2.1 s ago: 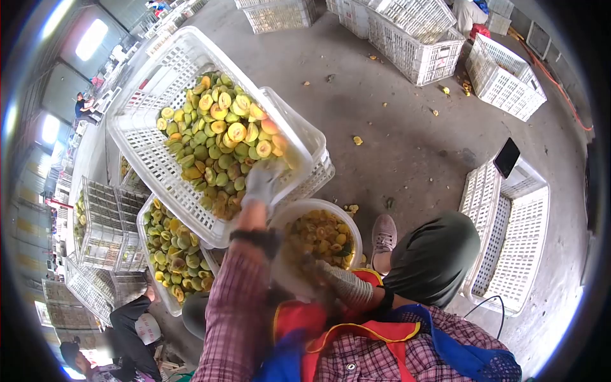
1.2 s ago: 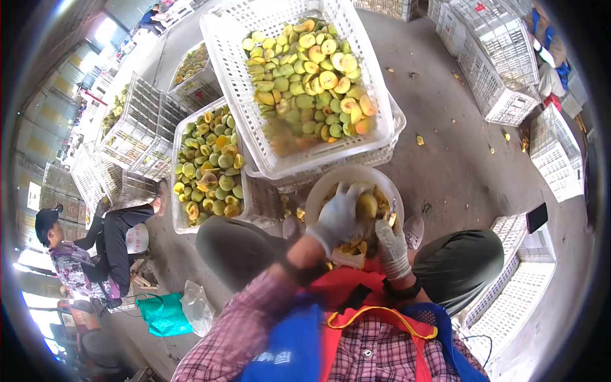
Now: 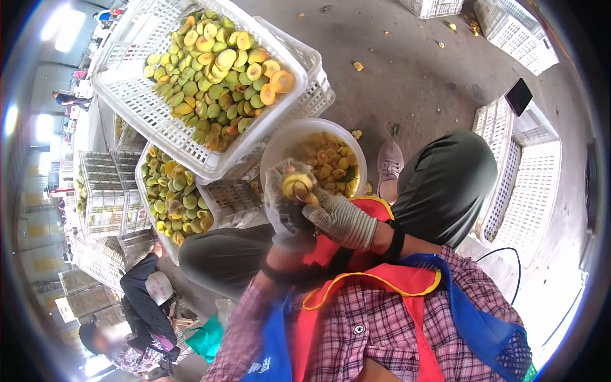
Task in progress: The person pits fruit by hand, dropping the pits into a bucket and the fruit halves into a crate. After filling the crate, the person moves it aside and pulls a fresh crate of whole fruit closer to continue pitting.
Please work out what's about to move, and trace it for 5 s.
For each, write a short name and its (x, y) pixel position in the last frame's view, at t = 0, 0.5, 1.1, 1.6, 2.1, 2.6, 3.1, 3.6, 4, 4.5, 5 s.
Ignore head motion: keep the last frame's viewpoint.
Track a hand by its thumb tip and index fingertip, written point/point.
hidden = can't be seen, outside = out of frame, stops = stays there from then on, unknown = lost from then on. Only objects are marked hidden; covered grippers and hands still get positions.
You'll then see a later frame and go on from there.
small pitting knife: (308, 197) (311, 199) (312, 205) (316, 204) (309, 207) (313, 171) (303, 179) (309, 189) (315, 183) (314, 197) (308, 197)
yellow-green peach half: (296, 186) (291, 189) (299, 191) (307, 190) (243, 178) hidden hidden hidden hidden hidden hidden
orange peach half: (283, 81) (283, 81) (283, 81) (283, 81) (283, 81) (280, 75) (284, 163) (281, 188) (278, 190) (287, 201) hidden
left hand: (267, 175)/(291, 172) (263, 177)/(285, 172) (274, 180)/(296, 175) (293, 175)/(305, 174) (226, 171)/(237, 160) (283, 80)/(271, 70) (279, 167)/(280, 145) (259, 185)/(272, 172) (251, 182)/(270, 170) (270, 188)/(286, 178) (300, 194)/(299, 186)
right hand: (304, 213)/(300, 200) (307, 210)/(312, 198) (309, 223)/(303, 214) (314, 225)/(306, 223) (313, 210)/(306, 226) (320, 176)/(317, 203) (315, 184)/(309, 208) (310, 204)/(307, 202) (319, 200)/(314, 187) (315, 203)/(303, 199) (318, 200)/(310, 214)

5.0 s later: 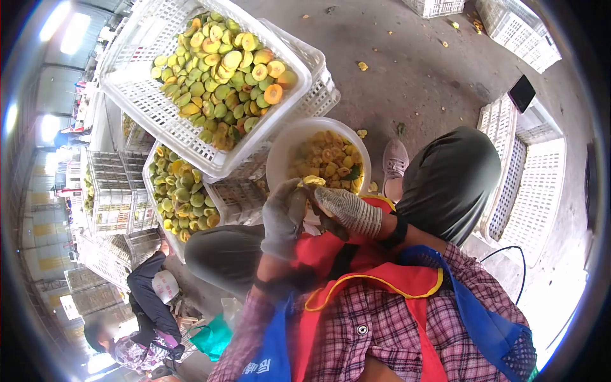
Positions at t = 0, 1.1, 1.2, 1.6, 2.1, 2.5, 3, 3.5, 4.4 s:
small pitting knife: (311, 193) (312, 202) (312, 206) (312, 204) hidden hidden hidden (311, 191) (313, 186)
orange peach half: hidden (298, 195) (298, 196) (306, 191) (310, 190) (305, 192) (295, 213) (178, 195) hidden
orange peach half: (273, 94) (273, 94) (273, 94) (273, 94) (273, 94) (273, 94) (273, 94) (273, 94) (299, 172)
left hand: (304, 190)/(303, 182) (274, 181)/(293, 179) (276, 181)/(293, 180) (283, 184)/(296, 183) (296, 178)/(309, 180) (295, 172)/(313, 182) (289, 191)/(304, 201) (185, 168)/(198, 152) (270, 164)/(295, 153)
right hand: (321, 195)/(314, 210) (307, 212)/(302, 210) (308, 213)/(303, 214) (308, 213)/(300, 215) (314, 219)/(308, 222) (329, 209)/(312, 217) (313, 240)/(301, 227) (313, 182)/(317, 204) (320, 211)/(312, 195)

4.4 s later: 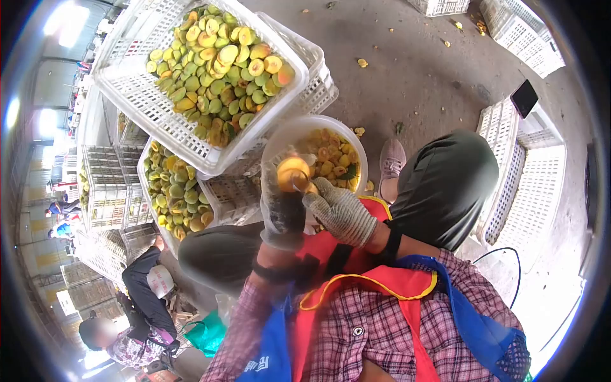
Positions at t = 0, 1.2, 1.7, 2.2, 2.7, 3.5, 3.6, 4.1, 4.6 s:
small pitting knife: (308, 188) (300, 190) (298, 214) (299, 208) (311, 185) hidden hidden hidden hidden
orange peach half: (293, 174) (279, 170) (284, 181) (293, 193) (211, 184) hidden hidden hidden hidden
left hand: (263, 165)/(290, 153) (256, 164)/(277, 149) (258, 165)/(290, 166) (275, 182)/(295, 172) (189, 183)/(196, 163) (126, 233)/(139, 215) (130, 228)/(138, 213) (190, 207)/(164, 193) (175, 186)/(155, 173)
right hand: (314, 213)/(307, 197) (306, 211)/(296, 191) (307, 226)/(298, 224) (302, 226)/(296, 223) (312, 199)/(321, 191) (159, 233)/(150, 226) (159, 230)/(151, 225) (189, 186)/(183, 177) (184, 185)/(172, 176)

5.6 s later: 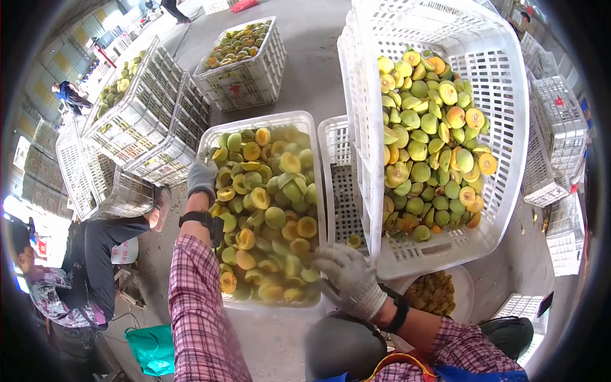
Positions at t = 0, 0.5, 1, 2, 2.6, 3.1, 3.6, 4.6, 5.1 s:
white crate full of pitted peach halves: (264, 210) (264, 210) (260, 212) (260, 212) (239, 204) (244, 200) (250, 210) (249, 215) (249, 215)
left hand: (216, 159)/(210, 149) (232, 145)/(224, 130) (292, 139)/(295, 127) (215, 288)/(203, 275) (164, 236)/(162, 232) (183, 180)/(178, 185) (187, 197)/(183, 197) (229, 221)/(221, 212) (206, 241)/(198, 221)
right hand: (317, 279)/(316, 262) (332, 281)/(327, 272) (332, 287)/(326, 276) (314, 299)/(311, 291) (241, 309)/(239, 299) (243, 262)/(255, 261) (260, 272)/(272, 272) (265, 279)/(276, 277) (266, 279)/(276, 276)

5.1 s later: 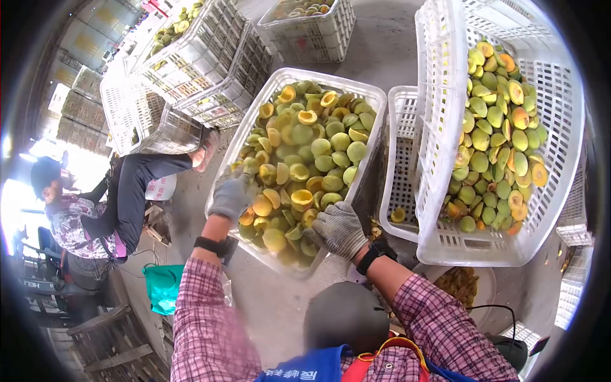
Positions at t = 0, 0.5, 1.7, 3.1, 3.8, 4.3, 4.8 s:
white crate full of pitted peach halves: (298, 170) (298, 170) (298, 170) (311, 165) (307, 162) (302, 165) (302, 165)
left hand: (255, 183)/(250, 162) (293, 141)/(295, 126) (352, 114)/(345, 89) (293, 87)/(290, 84) (289, 96)/(278, 89) (376, 127)/(372, 107) (352, 153)/(360, 137)

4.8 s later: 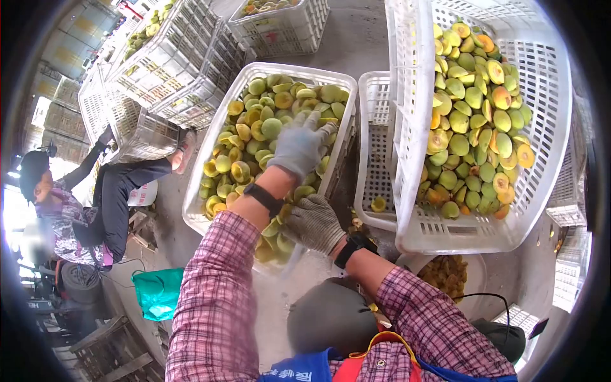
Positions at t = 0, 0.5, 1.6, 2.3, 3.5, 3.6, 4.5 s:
green peach half: hidden hidden hidden hidden (224, 120) (197, 126) hidden
left hand: (322, 143)/(330, 126) (324, 140)/(330, 122) (351, 103)/(346, 84) (339, 132)/(339, 111) (228, 126)/(224, 113) (201, 132)/(194, 116) (270, 200)/(271, 180)

